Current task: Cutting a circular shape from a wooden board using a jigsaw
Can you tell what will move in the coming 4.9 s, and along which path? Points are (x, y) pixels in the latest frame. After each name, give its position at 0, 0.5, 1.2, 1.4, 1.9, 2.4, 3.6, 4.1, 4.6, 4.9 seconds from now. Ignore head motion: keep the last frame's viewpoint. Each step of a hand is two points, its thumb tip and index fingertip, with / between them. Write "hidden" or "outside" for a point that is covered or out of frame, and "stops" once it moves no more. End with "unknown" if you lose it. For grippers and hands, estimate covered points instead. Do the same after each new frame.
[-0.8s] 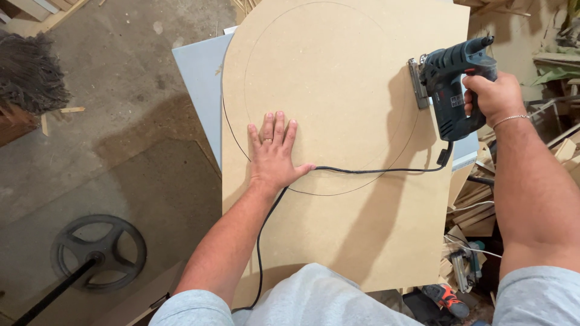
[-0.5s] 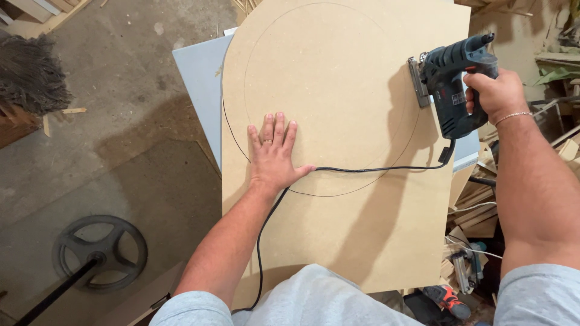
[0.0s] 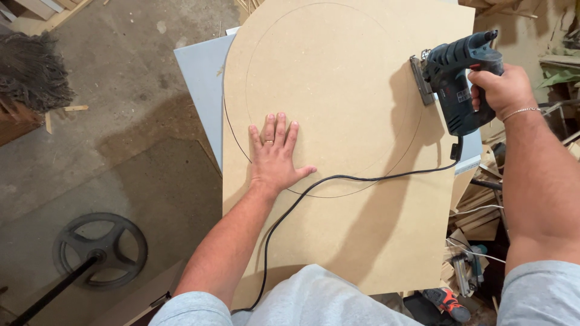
dark teal corded jigsaw: (458, 81) (457, 78) (456, 72) (455, 70) (454, 67) (453, 63) (452, 58) (447, 57) (451, 86) (446, 96)
tan MDF board with drawn circle: (340, 146) (341, 145) (342, 145) (342, 146) (343, 146) (344, 145) (357, 156) (370, 188) (379, 225) (356, 197)
black jigsaw power cord: (324, 179) (325, 180) (328, 182) (329, 182) (329, 183) (330, 183) (337, 188) (327, 189) (293, 182) (274, 162)
left hand: (316, 170)/(295, 122) (316, 170)/(295, 122) (315, 170)/(295, 122) (315, 169)/(295, 123) (315, 170)/(295, 122) (315, 169)/(294, 122) (308, 165)/(295, 137) (225, 262)/(215, 283) (174, 221)/(175, 237) (141, 172)/(132, 185)
right hand: (472, 77)/(474, 82) (471, 72)/(477, 80) (470, 65)/(476, 72) (470, 65)/(477, 72) (468, 60)/(476, 68) (468, 55)/(476, 65) (461, 47)/(485, 42) (469, 60)/(478, 54) (463, 90)/(468, 85) (450, 99)/(457, 98)

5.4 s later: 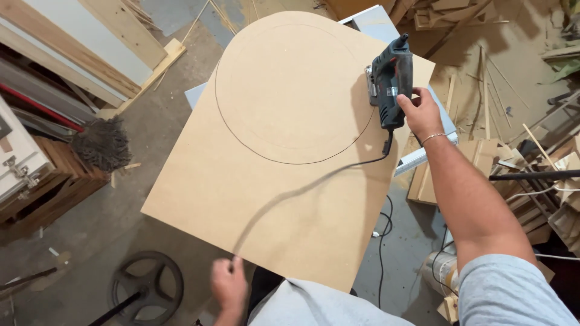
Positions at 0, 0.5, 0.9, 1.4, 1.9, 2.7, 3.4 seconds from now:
dark teal corded jigsaw: (391, 83) (390, 89) (388, 103) (379, 142) (380, 143) (381, 142) (385, 143)
tan MDF board with drawn circle: (290, 145) (290, 145) (290, 145) (290, 145) (290, 145) (249, 130) (235, 140)
black jigsaw power cord: (295, 193) (314, 197) (288, 188) (269, 213) (263, 181) (255, 156) (255, 156)
left hand: (237, 258)/(233, 270) (273, 257)/(267, 276) (244, 246)/(246, 260) (213, 262)/(215, 278) (203, 117)/(198, 131) (254, 59)/(231, 50) (257, 65)/(230, 54)
right hand: (401, 96)/(408, 94) (394, 102)/(401, 94) (383, 118)/(391, 114) (373, 147)/(378, 148) (382, 133)/(384, 136) (389, 132)/(390, 140) (396, 134)/(394, 142)

